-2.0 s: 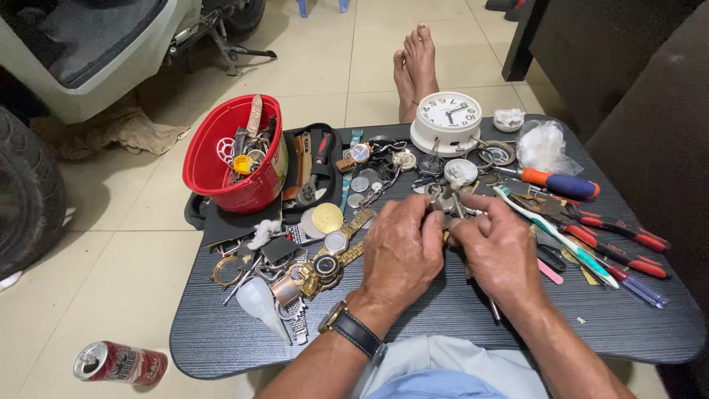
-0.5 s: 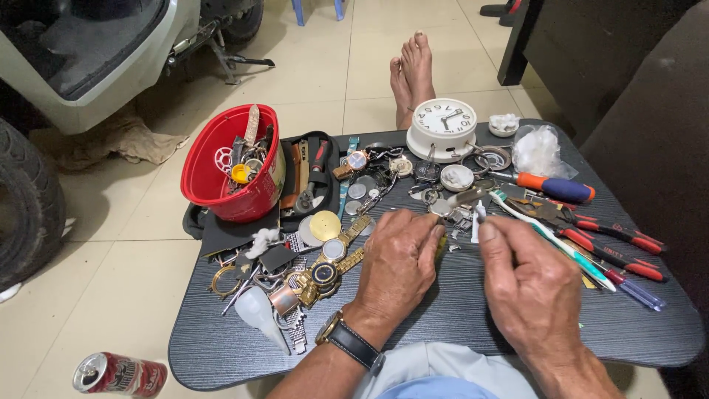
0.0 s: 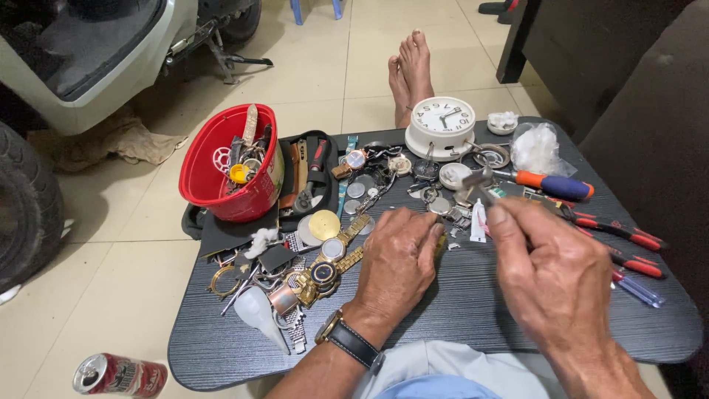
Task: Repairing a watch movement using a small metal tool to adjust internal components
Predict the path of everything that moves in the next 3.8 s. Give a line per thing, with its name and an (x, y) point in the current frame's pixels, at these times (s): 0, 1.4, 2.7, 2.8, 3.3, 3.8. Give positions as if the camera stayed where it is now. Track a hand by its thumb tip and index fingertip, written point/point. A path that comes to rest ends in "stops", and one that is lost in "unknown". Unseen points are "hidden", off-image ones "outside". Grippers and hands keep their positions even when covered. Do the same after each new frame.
small metal watchmaker's hammer: (486, 196) (485, 198) (462, 218) (461, 218) (456, 218) (455, 216)
left hand: (436, 231)/(438, 224) (438, 229)/(439, 221) (424, 217)/(432, 217) (423, 217)/(431, 215) (411, 213)/(421, 215) (410, 214)/(421, 217)
right hand: (500, 215)/(494, 205) (496, 218)/(492, 202) (449, 239)/(443, 228) (448, 240)/(442, 227) (440, 239)/(437, 229) (439, 238)/(437, 225)

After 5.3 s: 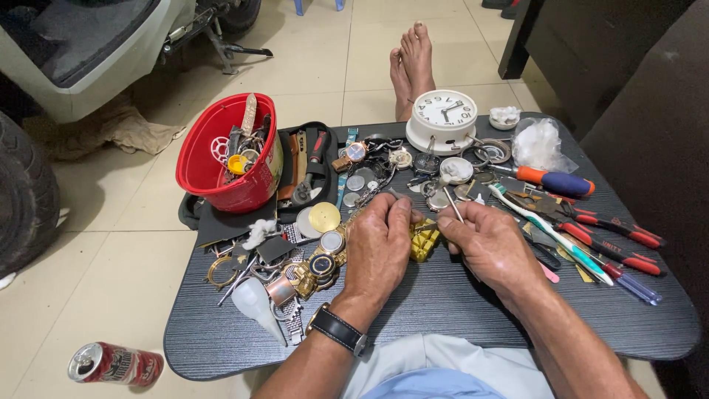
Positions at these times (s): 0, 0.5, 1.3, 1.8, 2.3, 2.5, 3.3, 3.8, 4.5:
metal link watch band: (403, 197) (403, 198) (406, 198) (420, 200) (421, 203) (423, 203) (424, 204) (424, 205) hidden
left hand: (399, 204)/(414, 207) (400, 204)/(415, 209) (403, 205)/(416, 212) (418, 207)/(425, 209) (422, 214)/(431, 212) (423, 214)/(431, 212) (422, 211)/(431, 210) (422, 213)/(430, 212) (429, 213)/(436, 221)

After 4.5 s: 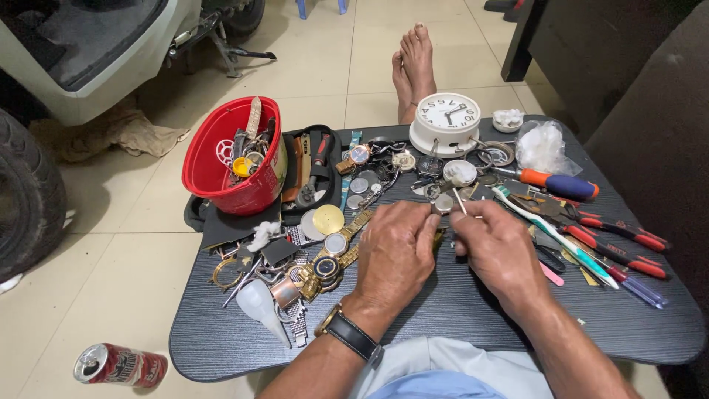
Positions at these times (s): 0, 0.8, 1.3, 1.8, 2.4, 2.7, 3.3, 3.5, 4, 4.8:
small metal watchmaker's hammer: (462, 205) (463, 208) (478, 201) (480, 196) (468, 214) (493, 193) (491, 208) (484, 211) (504, 204) (468, 221)
left hand: (432, 214)/(439, 222) (436, 225)/(440, 217) (436, 225)/(441, 216) (436, 227)/(440, 216) (437, 226)/(441, 217) (438, 227)/(441, 215) (439, 229)/(443, 216) (438, 229)/(442, 217) stops
right hand: (455, 222)/(451, 220) (473, 224)/(472, 225) (490, 223)/(489, 219) (487, 219)/(491, 215) (477, 232)/(479, 235) (496, 215)/(502, 216) (495, 230)/(497, 219) (489, 239)/(486, 224) (511, 231)/(513, 222) (476, 243)/(473, 240)

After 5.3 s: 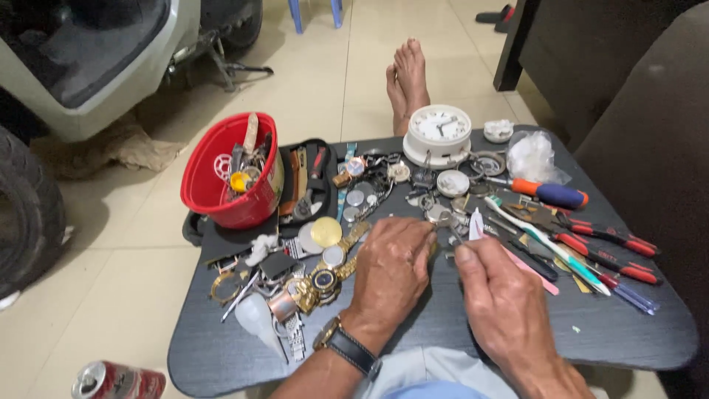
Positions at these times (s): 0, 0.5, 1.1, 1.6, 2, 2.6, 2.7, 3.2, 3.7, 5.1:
small metal watchmaker's hammer: (455, 235) (456, 215) (461, 212) (462, 212) (464, 212) (457, 216) (456, 217) (447, 224) stops
left hand: (429, 241)/(433, 232) (428, 240)/(439, 231) (413, 242)/(420, 238) (405, 238)/(413, 240) (406, 228)/(412, 237) (397, 230)/(407, 213) (398, 228)/(413, 212) (413, 234)/(427, 217) (423, 244)/(431, 226) (413, 239)/(424, 230)
right hand: (464, 257)/(458, 264) (435, 228)/(434, 220) (445, 223)/(443, 222) (445, 223)/(442, 223) (448, 225)/(443, 226) (436, 231)/(435, 231) (436, 232)/(433, 234) (429, 250)/(426, 220) (428, 239)/(433, 229) (428, 241)/(433, 226)

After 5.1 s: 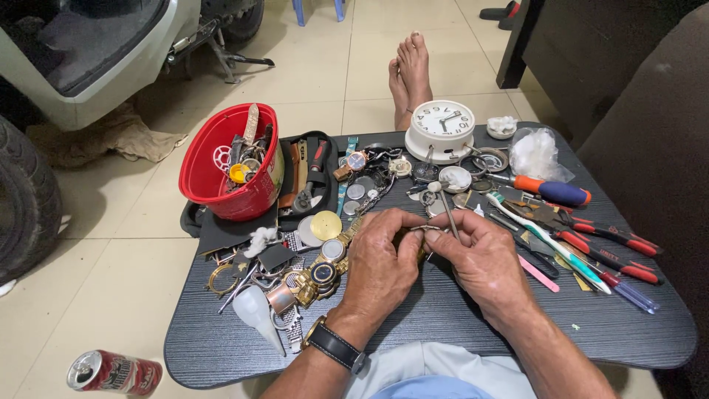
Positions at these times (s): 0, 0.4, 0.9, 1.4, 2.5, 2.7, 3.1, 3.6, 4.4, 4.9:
small metal watchmaker's hammer: (452, 221) (452, 221) (482, 223) (481, 224) (483, 223) (481, 224) (478, 222) (461, 215) (444, 223) (464, 206)
left hand: (413, 234)/(425, 225) (417, 235)/(424, 226) (421, 239)/(425, 233) (420, 243)/(423, 237) (419, 244)/(422, 240) (420, 245)/(423, 240) (420, 246)/(424, 241) (424, 243)/(426, 238) (423, 239)/(424, 240) (422, 234)/(422, 232)
right hand: (428, 236)/(433, 221) (428, 234)/(433, 219) (455, 212)/(465, 212) (450, 212)/(460, 211) (451, 213)/(460, 212) (450, 214)/(460, 211) (446, 217)/(456, 213) (439, 218)/(446, 215) (422, 220)/(421, 209) (464, 224)/(459, 236)

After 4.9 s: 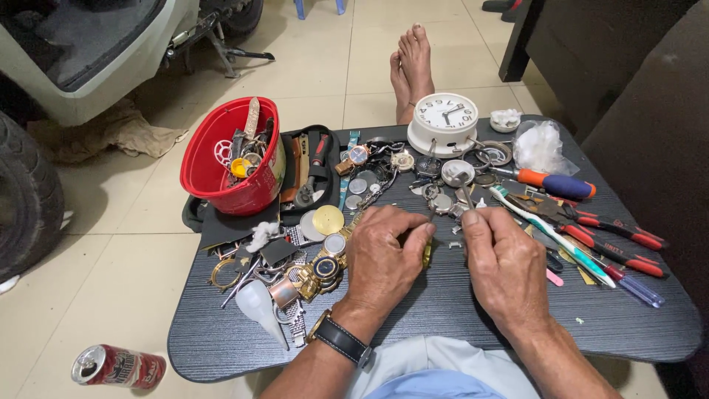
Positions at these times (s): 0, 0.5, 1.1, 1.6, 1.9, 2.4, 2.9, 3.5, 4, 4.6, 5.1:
small metal watchmaker's hammer: (469, 201) (453, 207) (473, 203) (496, 208) (495, 207) (470, 207) (455, 212) (451, 214) (448, 205) stops
yellow watch band holder block: (427, 253) (422, 248) (428, 253) (413, 241) (404, 235) (406, 234) (407, 235) (413, 234) (416, 235) (420, 241) (419, 242)
metal link watch band: hidden (422, 210) (437, 218) (430, 227) (431, 227) (418, 225) stops
left hand: (426, 228)/(426, 226) (419, 221)/(417, 219) (431, 224)/(432, 221) (424, 231)/(429, 222) (423, 235)/(427, 228) (406, 231)/(413, 227) (404, 235)/(411, 229) (401, 235)/(407, 227) (401, 236)/(405, 234) (408, 220)/(411, 225) (403, 218)/(408, 223)
right hand: (469, 219)/(464, 231) (459, 228)/(452, 234) (446, 228)/(445, 207) (470, 192)/(469, 209) (467, 194)/(468, 209) (442, 212)/(447, 226) (429, 233)/(428, 234) (432, 232)/(427, 238) (438, 226)/(434, 230) stops

